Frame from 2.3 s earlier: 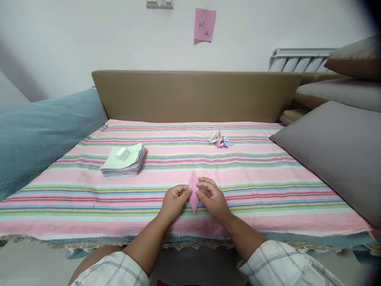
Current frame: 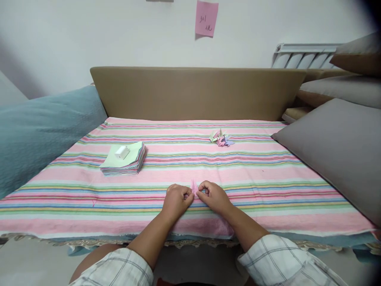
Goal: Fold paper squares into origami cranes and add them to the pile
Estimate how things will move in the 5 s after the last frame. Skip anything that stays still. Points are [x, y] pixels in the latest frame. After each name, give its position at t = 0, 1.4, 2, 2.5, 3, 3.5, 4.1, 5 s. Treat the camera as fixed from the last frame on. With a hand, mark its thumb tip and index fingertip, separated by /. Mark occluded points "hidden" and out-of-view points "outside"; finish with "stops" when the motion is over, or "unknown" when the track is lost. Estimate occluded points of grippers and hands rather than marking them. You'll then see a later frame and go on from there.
pink origami crane: [194, 190] [193, 191] [195, 190] [195, 190] [195, 191] [193, 190] [193, 187] [188, 185]
left hand: [192, 194]/[189, 201] [194, 197]/[197, 195] [189, 201]/[196, 195] [189, 203]/[197, 199] [187, 203]/[196, 200] [186, 203]/[196, 199] [193, 197]/[185, 183] [191, 190]/[186, 189]
right hand: [198, 192]/[199, 192] [197, 190]/[194, 191] [207, 199]/[196, 198] [206, 199]/[195, 198] [207, 199]/[196, 197] [197, 194]/[196, 188] [195, 191]/[198, 185] [194, 192]/[192, 190]

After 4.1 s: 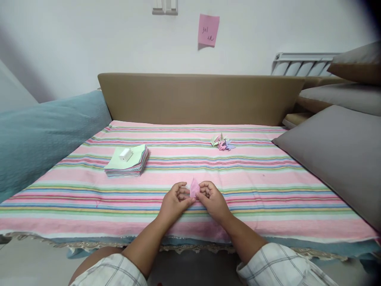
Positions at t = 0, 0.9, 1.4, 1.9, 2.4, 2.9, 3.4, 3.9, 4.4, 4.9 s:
pink origami crane: [194, 189] [190, 187] [192, 188] [194, 190] [194, 191] [192, 190] [195, 190] [194, 190] [192, 193] [194, 197]
left hand: [194, 199]/[187, 186] [193, 192]/[187, 192] [195, 195]/[192, 193] [194, 195]/[195, 192] [195, 196]/[193, 194] [195, 195]/[191, 195] [195, 197]/[193, 196] [194, 196]/[191, 189] [196, 199]/[193, 197] [199, 201]/[196, 199]
right hand: [197, 193]/[199, 188] [195, 195]/[194, 192] [195, 193]/[195, 190] [198, 191]/[198, 190] [196, 193]/[196, 193] [195, 198]/[194, 194] [197, 192]/[195, 194] [197, 193]/[194, 194] [195, 196]/[195, 192] [198, 192]/[196, 195]

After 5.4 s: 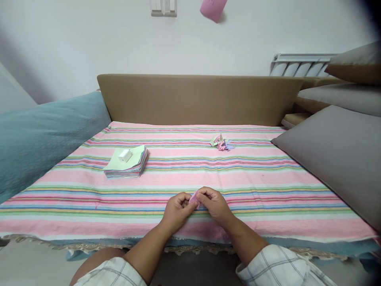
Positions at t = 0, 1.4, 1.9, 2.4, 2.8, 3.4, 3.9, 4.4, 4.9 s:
pink origami crane: [194, 199] [194, 199] [195, 202] [196, 205] [197, 208] [194, 206] [193, 204] [192, 202] [190, 198]
left hand: [199, 202]/[195, 205] [195, 200]/[197, 200] [197, 204]/[196, 206] [199, 209]/[196, 210] [201, 215]/[199, 214] [200, 207]/[200, 204] [196, 203]/[198, 201] [195, 200]/[195, 200] [192, 198]/[190, 196]
right hand: [197, 195]/[195, 198] [197, 198]/[197, 194] [198, 200]/[194, 185] [202, 202]/[200, 195] [202, 206]/[200, 204] [199, 203]/[200, 206] [198, 201]/[196, 202] stops

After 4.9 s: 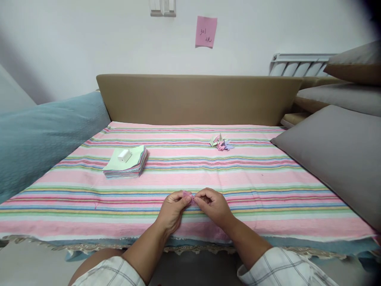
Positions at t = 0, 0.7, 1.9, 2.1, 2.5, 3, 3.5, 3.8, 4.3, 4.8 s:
right hand: [196, 199]/[196, 200] [198, 199]/[198, 203] [198, 199]/[195, 199] [196, 201]/[195, 200] [195, 200]/[194, 202] [197, 199]/[195, 200] [195, 199]/[196, 201] [195, 199]/[195, 200] [189, 206]/[190, 203] [190, 202]/[194, 209]

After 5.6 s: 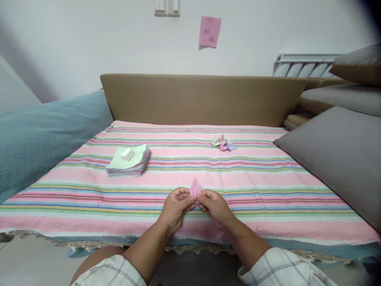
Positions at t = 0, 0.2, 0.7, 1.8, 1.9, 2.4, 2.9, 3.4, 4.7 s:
pink origami crane: [195, 189] [194, 190] [198, 196] [195, 193] [195, 193] [196, 194] [194, 195] [195, 197] [192, 195]
left hand: [195, 197]/[190, 193] [194, 197]/[188, 194] [194, 197]/[192, 193] [192, 193]/[191, 191] [193, 193]/[191, 194] [195, 196]/[193, 200] [193, 192]/[190, 199] [194, 194]/[197, 205] [188, 187]/[196, 200]
right hand: [196, 194]/[199, 201] [203, 189]/[198, 192] [202, 193]/[200, 193] [203, 189]/[203, 191] [203, 189]/[202, 192] [198, 191]/[194, 193] [197, 193]/[193, 194] [196, 192]/[195, 206] [198, 190]/[195, 200]

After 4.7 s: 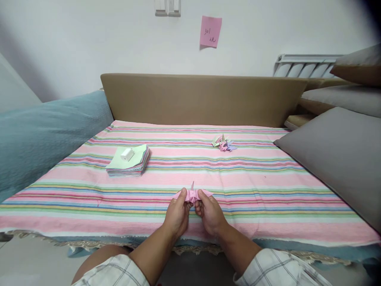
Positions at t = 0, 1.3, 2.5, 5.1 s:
pink origami crane: [192, 195] [192, 194] [193, 185] [230, 147]
left hand: [188, 187]/[197, 200] [186, 186]/[190, 188] [184, 187]/[183, 191] [186, 186]/[188, 192]
right hand: [199, 190]/[196, 200] [204, 184]/[201, 190] [208, 186]/[208, 184] [237, 146]/[237, 148]

